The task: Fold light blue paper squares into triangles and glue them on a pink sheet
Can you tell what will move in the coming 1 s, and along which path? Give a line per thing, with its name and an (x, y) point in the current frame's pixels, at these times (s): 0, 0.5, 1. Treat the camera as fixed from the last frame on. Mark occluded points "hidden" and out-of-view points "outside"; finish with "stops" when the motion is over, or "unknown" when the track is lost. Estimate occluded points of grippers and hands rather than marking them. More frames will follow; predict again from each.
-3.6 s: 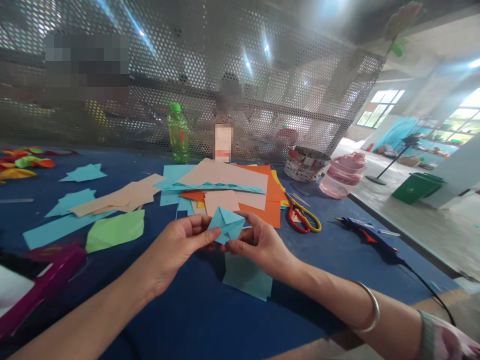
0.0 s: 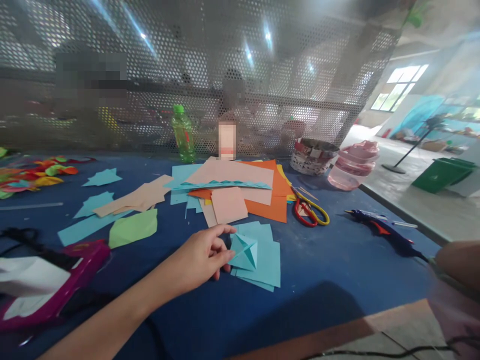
folded light blue paper: (244, 252) (242, 252) (243, 240)

